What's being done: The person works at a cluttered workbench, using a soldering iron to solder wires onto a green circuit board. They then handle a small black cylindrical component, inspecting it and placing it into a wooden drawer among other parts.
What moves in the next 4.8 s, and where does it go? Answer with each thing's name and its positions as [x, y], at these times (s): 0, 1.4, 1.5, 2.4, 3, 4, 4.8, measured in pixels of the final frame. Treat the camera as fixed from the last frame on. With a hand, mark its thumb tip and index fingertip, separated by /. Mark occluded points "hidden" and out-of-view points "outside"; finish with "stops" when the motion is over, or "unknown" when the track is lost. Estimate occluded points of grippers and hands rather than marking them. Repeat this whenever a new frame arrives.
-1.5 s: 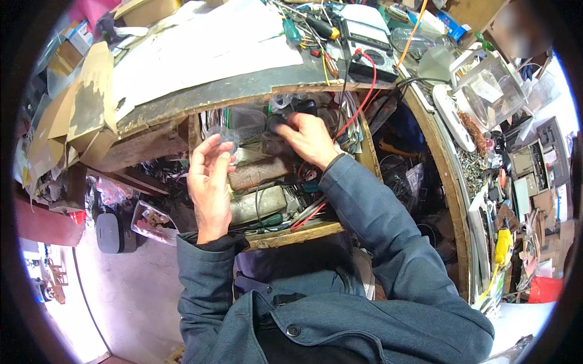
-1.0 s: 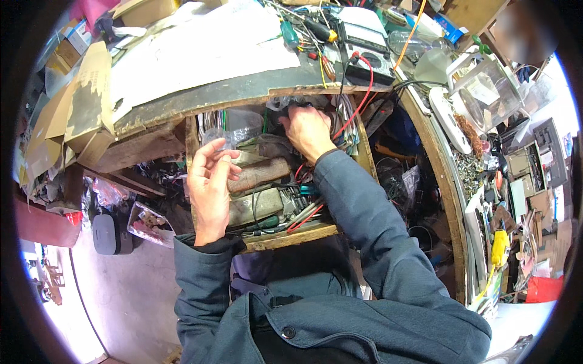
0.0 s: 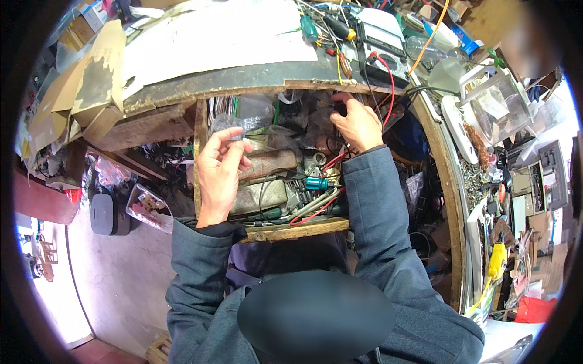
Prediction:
black cylindrical tool: [340, 111] [318, 117] [312, 123] [305, 126] [305, 126] [314, 111] [315, 119]
left hand: [240, 142]/[242, 131] [238, 139]/[240, 129] [228, 134]/[227, 123] [207, 135]/[200, 121] [206, 132]/[201, 119] [212, 134]/[213, 122] [239, 135]/[246, 127]
right hand: [335, 114]/[339, 99] [330, 104]/[337, 102] [332, 101]/[338, 101] [341, 81]/[343, 81] [320, 40]/[313, 33] [301, 131]/[309, 129] [301, 125]/[303, 122]

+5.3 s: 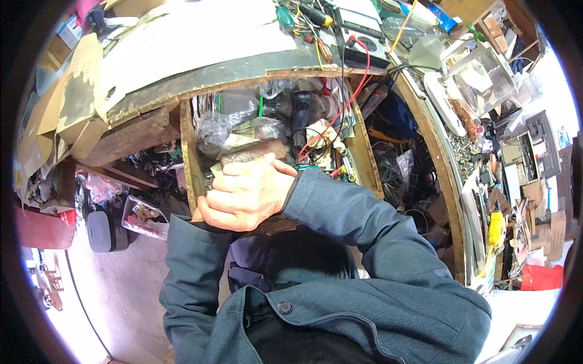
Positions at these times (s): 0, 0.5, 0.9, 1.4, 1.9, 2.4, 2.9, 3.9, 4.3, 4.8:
red and black multimeter test leads: [330, 126] [330, 126] [330, 126] [330, 126] [330, 126] [330, 126] [327, 159] [332, 115] [286, 155] [299, 152]
left hand: [245, 184]/[250, 183] [246, 164]/[247, 171] [263, 156]/[262, 175] [258, 161]/[272, 179] [272, 163]/[285, 185] [228, 133]/[236, 142] [270, 171]/[260, 161] [270, 150]/[277, 140] [280, 160]/[287, 142] [275, 161]/[284, 130]
right hand: [225, 216]/[214, 205] [257, 170]/[267, 178] [258, 189]/[266, 186] [268, 187]/[276, 181] [275, 181]/[279, 186] [251, 132]/[258, 119] [319, 143]/[324, 137] [344, 138]/[345, 127] [311, 176]/[307, 161] [305, 179]/[297, 172]

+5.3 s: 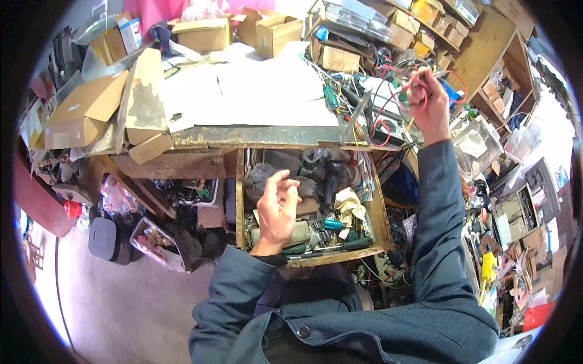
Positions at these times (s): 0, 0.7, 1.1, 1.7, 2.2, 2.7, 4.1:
red and black multimeter test leads: [414, 91] [389, 81] [384, 82] [379, 81] stops
white paper sheet: [266, 91] [266, 91] [266, 91] [263, 85] [257, 73] [247, 69] [256, 96]
left hand: [293, 188]/[287, 173] [299, 194]/[300, 184] [301, 193]/[303, 186] stops
right hand: [430, 71]/[421, 72] [382, 80]/[387, 92] [381, 77]/[391, 81] [307, 100]/[302, 96] [299, 83]/[295, 84] [288, 73]/[283, 72] [308, 114]/[301, 113]

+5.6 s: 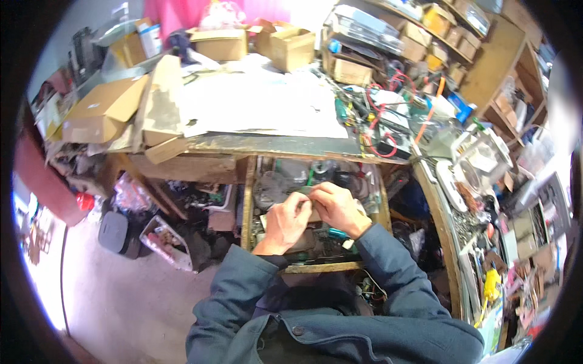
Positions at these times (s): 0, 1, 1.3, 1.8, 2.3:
left hand: [311, 202]/[307, 200] [278, 248]/[272, 253] [278, 250]/[272, 254] [276, 251]/[271, 256] [314, 298]/[317, 285]
right hand: [319, 199]/[314, 196] [323, 211]/[319, 210] [327, 206]/[324, 204] [318, 217]/[314, 212] [319, 217]/[315, 211]

